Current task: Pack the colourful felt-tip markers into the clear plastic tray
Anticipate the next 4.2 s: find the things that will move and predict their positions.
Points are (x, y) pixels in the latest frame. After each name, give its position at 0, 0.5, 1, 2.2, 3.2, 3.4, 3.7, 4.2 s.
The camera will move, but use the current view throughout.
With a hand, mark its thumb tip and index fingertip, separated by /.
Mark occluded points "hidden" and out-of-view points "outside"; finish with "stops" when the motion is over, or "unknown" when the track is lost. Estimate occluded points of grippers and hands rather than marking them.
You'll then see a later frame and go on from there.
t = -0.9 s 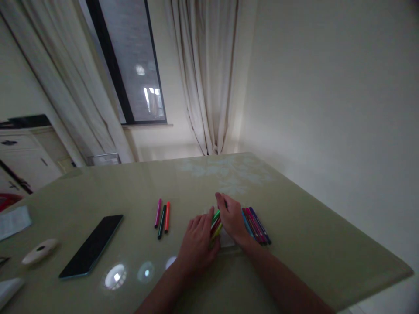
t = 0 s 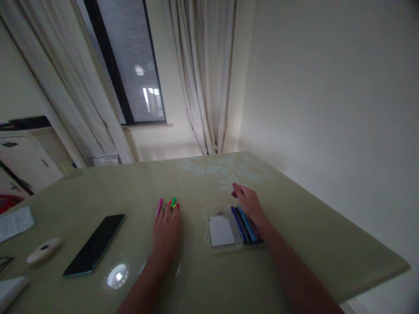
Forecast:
bright green marker: (174, 203) (169, 211) stops
yellow marker: (187, 224) (169, 222) stops
red marker: (178, 207) (173, 219) stops
black marker: hidden hidden hidden (182, 206) (178, 218) stops
light blue marker: (245, 224) hidden hidden (181, 206) (182, 220) stops
dark blue marker: (238, 225) (238, 226) (239, 228) (185, 210) (188, 215) stops
purple marker: (259, 220) (259, 220) (259, 220) (259, 220) hidden hidden hidden (258, 230)
left hand: (176, 215)/(178, 207) (226, 257)/(225, 229) (224, 248)/(220, 228) (183, 214)/(177, 206) (225, 252)/(219, 225) stops
right hand: (233, 183)/(232, 197) (225, 198)/(230, 209) (222, 194)/(233, 207) (238, 197)/(243, 204) (228, 206)/(233, 208) (229, 204)/(234, 207) (231, 203)/(236, 207) (228, 198)/(240, 208)

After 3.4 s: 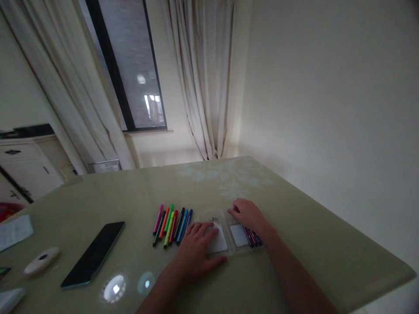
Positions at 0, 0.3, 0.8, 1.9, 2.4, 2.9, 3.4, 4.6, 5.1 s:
clear plastic tray: (230, 233) (229, 233) (230, 233) (242, 241) (243, 238) (241, 233) (241, 233) (242, 229) (249, 229)
pink marker: (158, 219) (158, 219) (158, 219) (158, 219) (158, 219) (153, 220) (157, 210) (154, 222) (154, 222)
bright green marker: (168, 219) (168, 219) (168, 219) (168, 219) (168, 219) (162, 220) (166, 208) (164, 221) (164, 221)
yellow marker: (169, 229) (169, 229) (169, 229) (169, 229) (169, 229) (163, 231) hidden (160, 235) (160, 235)
purple marker: hidden hidden (258, 236) hidden hidden hidden hidden (183, 223) (183, 223)
magenta marker: (249, 236) (248, 237) (249, 236) (194, 212) (192, 215) (190, 217) (188, 220) stops
maroon marker: hidden hidden (253, 237) (197, 213) (195, 215) (194, 218) stops
left hand: (225, 261)/(219, 232) (224, 260)/(219, 231) (225, 261)/(220, 231) (191, 222)/(194, 210) (199, 228)/(202, 217) (194, 225)/(189, 212) (177, 215)/(169, 211) (218, 244)/(217, 227) (209, 230)/(211, 225)
right hand: (229, 210)/(235, 213) (231, 209)/(236, 213) (228, 204)/(240, 214) (214, 202)/(214, 205) (217, 218)/(216, 210) (218, 214)/(215, 206) (216, 216)/(214, 208) (222, 211)/(216, 206) (214, 216)/(213, 207)

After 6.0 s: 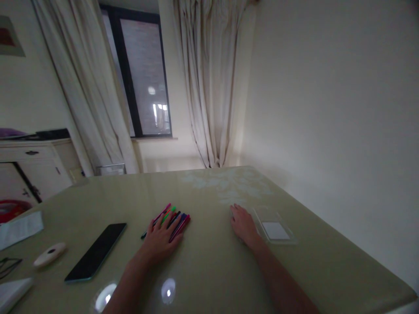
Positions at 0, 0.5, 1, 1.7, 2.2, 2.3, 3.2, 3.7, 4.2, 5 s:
magenta marker: (182, 225) hidden hidden (180, 229) (192, 227) (198, 227) (201, 238) (203, 247) (199, 251) (199, 251)
maroon marker: (185, 225) (187, 231) (194, 229) (207, 247) (201, 254) stops
left hand: (180, 234)/(181, 216) (188, 233)/(187, 233) (195, 228)/(195, 232) (204, 242)/(203, 244) (186, 230)/(186, 233) (192, 230)/(192, 233) (201, 241)/(198, 244) (205, 255)/(206, 250) (195, 231)/(194, 230) (187, 225)/(185, 225)
right hand: (235, 218)/(230, 207) (219, 220)/(215, 208) (212, 219)/(207, 221) (222, 215)/(220, 216) (210, 221)/(206, 217) (206, 224)/(202, 220) (216, 220)/(213, 223) (216, 217)/(213, 219) (219, 216)/(214, 216) (215, 212)/(213, 209)

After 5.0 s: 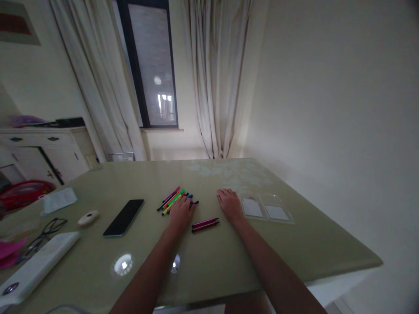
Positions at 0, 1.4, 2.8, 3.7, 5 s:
dark blue marker: (184, 204) (184, 204) (191, 204) (194, 221) (194, 221)
purple marker: (193, 204) (201, 212) (199, 222) stops
left hand: (194, 204)/(192, 205) (200, 212)/(203, 211) (190, 204)/(190, 207) (184, 206)/(183, 207) (183, 200)/(183, 205)
right hand: (219, 195)/(217, 193) (227, 197)/(224, 195) (224, 196)/(221, 194) (227, 196)/(224, 195) (232, 194)/(230, 194)

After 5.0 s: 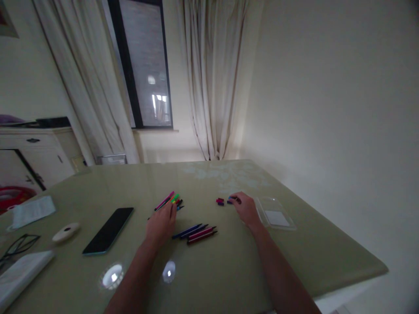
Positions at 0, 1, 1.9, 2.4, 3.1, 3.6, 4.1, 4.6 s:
red marker: hidden hidden (169, 211) (169, 211) (169, 211) (176, 209) (198, 214) (182, 213)
black marker: hidden (178, 208) (191, 218) (198, 217) (189, 223) stops
light blue marker: (180, 208) (188, 230) stops
light blue marker cap: (233, 197) hidden (231, 206) stops
red marker cap: hidden hidden hidden hidden hidden hidden (206, 212) (226, 201)
left hand: (177, 207)/(178, 212) (175, 215)/(175, 214) (186, 219)/(187, 218) (198, 217)/(197, 220) (187, 217)/(187, 218) (172, 212)/(171, 213) (200, 216)/(203, 216) (182, 211)/(183, 213)
right hand: (230, 199)/(228, 199) (216, 206)/(213, 207) (205, 213)/(202, 210) (202, 216)/(200, 215) (226, 207)/(225, 205) (228, 205)/(226, 205) (203, 214)/(200, 213) (226, 199)/(223, 199)

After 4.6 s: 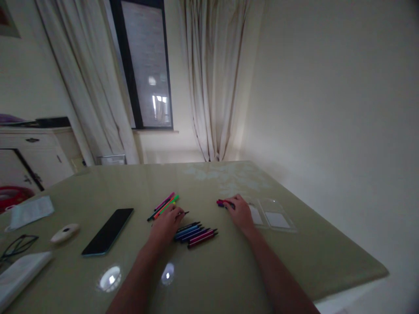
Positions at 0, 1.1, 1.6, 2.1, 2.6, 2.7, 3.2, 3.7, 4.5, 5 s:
orange marker: (164, 208) (164, 208) (164, 208) (164, 208) (164, 208) (164, 208) (164, 208) (167, 207) (181, 208) (199, 218)
bright green marker: (172, 203) (172, 203) (172, 203) (171, 207) (195, 216) (195, 216) (177, 214) (170, 224) stops
yellow marker: hidden (199, 216) (184, 214) (182, 223) (182, 223) (182, 223) (182, 223) (182, 223) (182, 223) hidden
red marker: (182, 215) hidden (186, 224) (186, 224) (186, 224) (186, 224) (186, 224) (186, 224) (186, 224) hidden
yellow marker cap: hidden (203, 216) (222, 205) (220, 210) (221, 210) (221, 210) (221, 209) (221, 209) hidden hidden
bright green marker cap: hidden hidden hidden hidden (205, 215) (205, 214) (225, 205) (225, 209) hidden hidden
left hand: (182, 212)/(183, 214) (197, 217)/(200, 218) (182, 214)/(182, 216) (168, 213)/(167, 211) (199, 217)/(199, 218) (199, 217)/(199, 219) (175, 213)/(176, 215) (163, 211)/(161, 209) (175, 209)/(177, 210) (200, 217)/(198, 221)
right hand: (226, 200)/(224, 200) (202, 217)/(199, 215) (219, 206)/(219, 204) (220, 210)/(219, 209) (205, 216)/(202, 214) (206, 215)/(203, 215) (224, 204)/(221, 202) (223, 210)/(222, 210) (211, 212)/(210, 205) (204, 218)/(203, 219)

